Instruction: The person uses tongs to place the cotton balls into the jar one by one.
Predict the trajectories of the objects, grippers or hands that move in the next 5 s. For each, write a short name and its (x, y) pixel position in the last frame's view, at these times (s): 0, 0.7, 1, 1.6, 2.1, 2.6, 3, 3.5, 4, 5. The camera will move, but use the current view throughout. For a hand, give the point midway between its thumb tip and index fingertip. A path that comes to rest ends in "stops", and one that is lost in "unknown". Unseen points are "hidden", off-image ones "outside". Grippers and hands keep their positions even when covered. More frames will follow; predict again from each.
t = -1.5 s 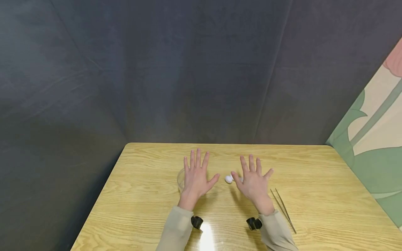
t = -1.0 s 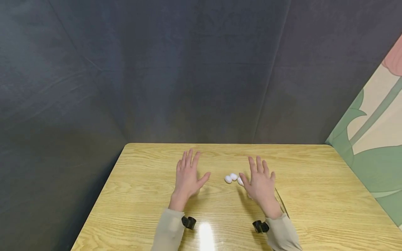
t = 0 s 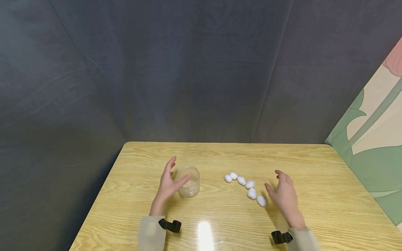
metal tweezers: (281, 203) (281, 203) (281, 203) (281, 201) (282, 199) (284, 204) (283, 206) (279, 209) (275, 211) (270, 212)
left hand: (187, 166) (185, 177) (187, 179) (192, 181) stops
right hand: (277, 178) (285, 194) (286, 200) (288, 206) (291, 205) (293, 210) (293, 213) (288, 216) (284, 217) (279, 218)

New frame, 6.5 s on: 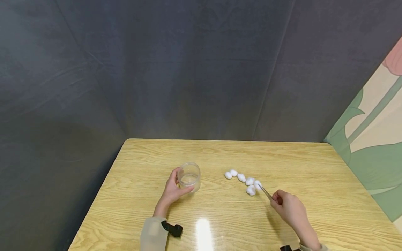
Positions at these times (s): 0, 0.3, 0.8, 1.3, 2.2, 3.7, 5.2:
metal tweezers: (268, 195) (265, 192) (256, 185) (247, 182) (229, 177) (206, 178) (211, 178)
white cotton ball: (258, 185) (254, 181) (245, 176) (236, 172) (218, 168) (195, 171) (196, 178)
right hand: (277, 203) (273, 198) (265, 192) (255, 188) (238, 183) (215, 182) (219, 182)

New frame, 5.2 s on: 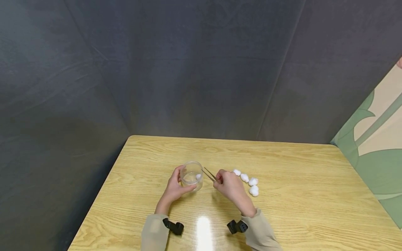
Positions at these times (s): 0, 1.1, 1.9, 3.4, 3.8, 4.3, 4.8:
metal tweezers: (213, 177) (225, 179) (237, 181) (257, 184) (261, 186) (261, 189) (261, 191)
right hand: (221, 182) (233, 184) (245, 188) (266, 191) (270, 194) (271, 197) (269, 197)

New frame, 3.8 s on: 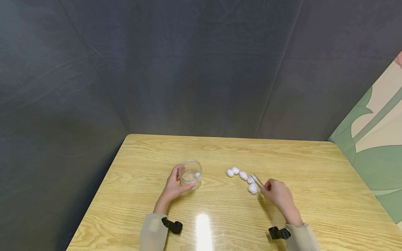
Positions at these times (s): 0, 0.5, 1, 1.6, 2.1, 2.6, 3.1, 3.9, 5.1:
metal tweezers: (260, 184) (260, 187) (260, 189) (262, 186) (260, 182) (257, 179) (251, 176) (240, 174) (221, 172)
white cotton ball: (252, 180) (252, 180) (252, 180) (253, 177) (252, 172) (249, 168) (243, 165) (232, 163) (212, 162)
right hand: (269, 191) (270, 194) (268, 195) (269, 192) (268, 188) (265, 184) (260, 181) (249, 179) (230, 177)

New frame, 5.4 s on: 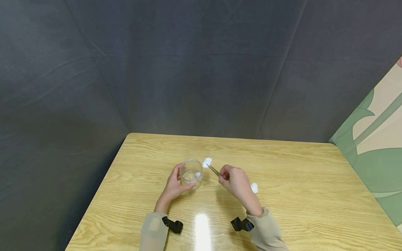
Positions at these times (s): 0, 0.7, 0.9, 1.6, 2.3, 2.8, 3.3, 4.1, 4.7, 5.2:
metal tweezers: (216, 172) (209, 175) (208, 175) (207, 177) (212, 176) (217, 176) (222, 176) (230, 175) (234, 176) (241, 178)
white cotton ball: (207, 162) (199, 166) (198, 167) (195, 178) stops
right hand: (225, 177) (218, 180) (218, 181) (216, 182) (221, 181) (225, 180) (231, 182) (239, 181) (244, 183) (250, 184)

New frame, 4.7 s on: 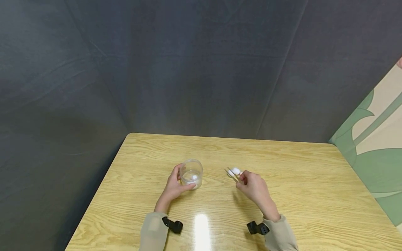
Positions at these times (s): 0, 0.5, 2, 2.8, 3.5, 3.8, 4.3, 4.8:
metal tweezers: (234, 176) (241, 179) (251, 183) (252, 182) (249, 179) (247, 178) (243, 176) (237, 173)
white cotton ball: (244, 176) (244, 176) (244, 176) (244, 175) (241, 169) (238, 168) (234, 167) (228, 164)
right hand: (244, 183) (250, 184) (259, 189) (260, 189) (258, 185) (256, 184) (252, 182) (247, 180)

